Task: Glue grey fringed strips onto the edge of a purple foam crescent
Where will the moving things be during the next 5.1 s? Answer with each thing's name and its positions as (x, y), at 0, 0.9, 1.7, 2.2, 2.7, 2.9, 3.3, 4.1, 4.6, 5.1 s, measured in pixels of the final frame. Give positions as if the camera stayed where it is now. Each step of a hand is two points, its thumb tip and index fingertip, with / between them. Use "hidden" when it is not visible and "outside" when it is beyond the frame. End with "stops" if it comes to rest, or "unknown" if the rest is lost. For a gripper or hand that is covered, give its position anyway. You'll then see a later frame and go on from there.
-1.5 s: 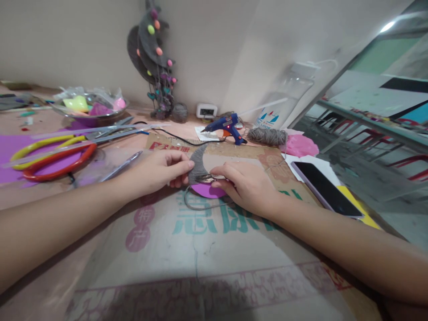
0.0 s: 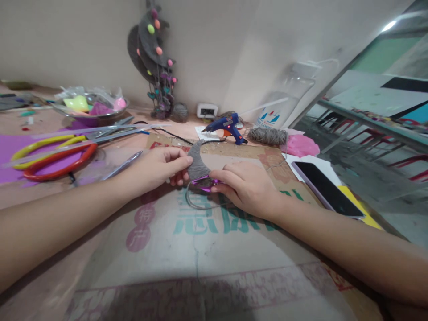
purple crescent partly wrapped in grey yarn: (199, 174) (200, 173) (202, 174) (203, 172) (200, 167) (199, 165) (195, 161) stops
small pink thread snips: (205, 184) (204, 185) (224, 153) (230, 157) stops
blue hot glue gun: (226, 125) (226, 125) (226, 125) (226, 125) (240, 116) (257, 108) (245, 169) (235, 176) stops
left hand: (195, 160)/(187, 172) (194, 161)/(188, 173) (193, 158)/(186, 169) (194, 155)/(184, 166) (191, 152)/(185, 162) (190, 151)/(183, 161) stops
right hand: (212, 187)/(211, 177) (212, 187)/(211, 178) (232, 153)/(228, 139) (236, 133)/(239, 121) (231, 125)/(232, 132) (241, 123)/(236, 127) (229, 181)/(233, 178) (219, 188)/(231, 185) stops

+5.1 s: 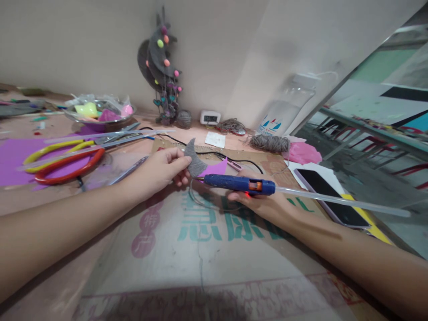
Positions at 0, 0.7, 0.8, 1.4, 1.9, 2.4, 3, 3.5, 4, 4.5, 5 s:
blue hot glue gun: (239, 184) (242, 182) (242, 182) (244, 180) (247, 177) (249, 174) (261, 153) (229, 126) (217, 128) stops
left hand: (194, 159)/(186, 168) (194, 159)/(187, 169) (194, 159)/(187, 169) (193, 159)/(186, 169) (193, 159)/(186, 169) (194, 159)/(188, 169) (195, 160)/(189, 169) (197, 160)/(190, 170) (197, 160)/(190, 169) (190, 151)/(186, 161) (198, 162)/(201, 161)
right hand: (224, 194)/(238, 193) (226, 191)/(237, 191) (227, 190)/(237, 190) (230, 187)/(234, 185) (233, 183)/(238, 183) (235, 180)/(240, 183) (251, 158)/(251, 176) (222, 130)/(223, 140) (214, 129)/(217, 136) (241, 139)/(236, 149) (207, 193)/(207, 198)

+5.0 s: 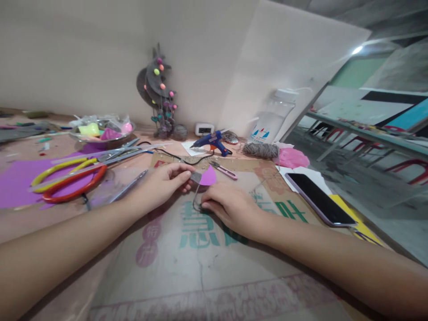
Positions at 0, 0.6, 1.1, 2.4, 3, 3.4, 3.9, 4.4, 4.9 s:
purple crescent partly wrapped in grey yarn: (201, 177) (200, 178) (199, 179) (205, 188) (207, 191) (207, 191) (202, 193) stops
left hand: (194, 174)/(197, 173) (193, 186)/(197, 172) (195, 190)/(194, 174) (198, 187)/(200, 179) (201, 198)/(203, 185) (201, 195)/(203, 186) (197, 183)/(199, 165) (194, 180)/(197, 164) (195, 179)/(199, 167)
right hand: (204, 203)/(204, 207) (205, 206)/(207, 210) (208, 211)/(207, 190) (216, 187)/(217, 191) (217, 187)/(218, 191) (218, 186)/(219, 190) (216, 194)/(214, 196) (215, 191)/(214, 192) (217, 186)/(215, 188)

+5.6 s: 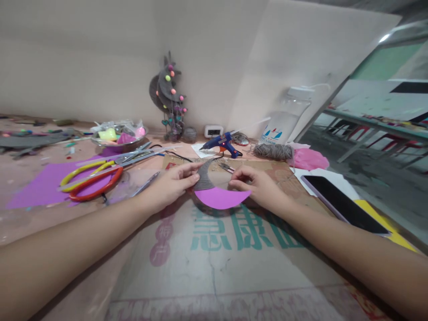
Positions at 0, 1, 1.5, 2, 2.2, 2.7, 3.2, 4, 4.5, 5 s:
purple crescent partly wrapped in grey yarn: (208, 189) (213, 197) (210, 188) (219, 186) (217, 187) (222, 180) (220, 181) (217, 191) (204, 199) (202, 195)
left hand: (204, 176)/(210, 165) (208, 182)/(207, 177) (204, 176)/(203, 172) (207, 178)/(203, 182) (208, 181)/(206, 183) (212, 192)/(207, 189) (208, 185)/(207, 192) (207, 187)/(208, 191) (205, 177)/(195, 192) (202, 172)/(195, 188)
right hand: (229, 182)/(233, 184) (222, 193)/(222, 195) (233, 184)/(227, 174) (226, 188)/(227, 203) (225, 188)/(228, 203) (219, 193)/(221, 200) (220, 194)/(221, 200) (230, 195)/(230, 194) (229, 192)/(226, 184) (225, 196)/(216, 194)

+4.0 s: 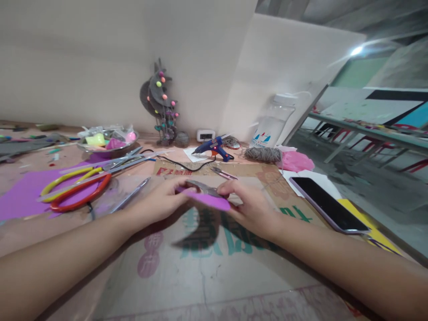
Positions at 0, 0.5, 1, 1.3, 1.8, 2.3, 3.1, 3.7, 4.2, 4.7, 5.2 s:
purple crescent partly wrapped in grey yarn: (207, 195) (194, 204) (192, 200) (190, 194) (191, 195) (193, 198) stops
left hand: (197, 192)/(198, 196) (195, 181)/(186, 198) (192, 177)/(185, 193) (189, 172)/(183, 186) (192, 174)/(185, 188) (193, 177)/(184, 191) (192, 178)/(183, 194) stops
right hand: (220, 200)/(220, 198) (219, 196)/(216, 188) (215, 200)/(207, 199) (220, 200)/(210, 183) (290, 167)/(274, 158) (283, 138)/(276, 138) (276, 149)/(271, 140) (271, 164)/(268, 158) unknown

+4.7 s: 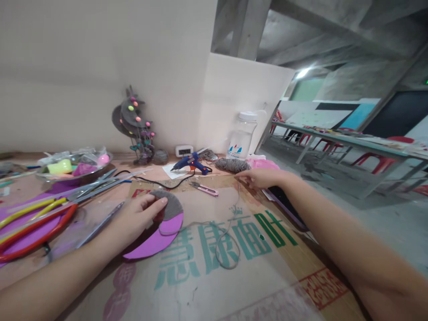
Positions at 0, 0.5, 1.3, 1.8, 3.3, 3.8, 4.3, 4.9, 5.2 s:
grey yarn skein: (233, 166) (233, 166) (233, 166) (231, 167) (218, 171) (226, 173) (221, 172) stops
right hand: (251, 180)/(242, 176) (247, 161)/(249, 163) (266, 139)/(257, 145) (239, 170)/(236, 159) (271, 122)/(267, 139) (233, 167)/(231, 155) (231, 172)/(233, 176) (269, 133)/(271, 151) (238, 163)/(230, 149)

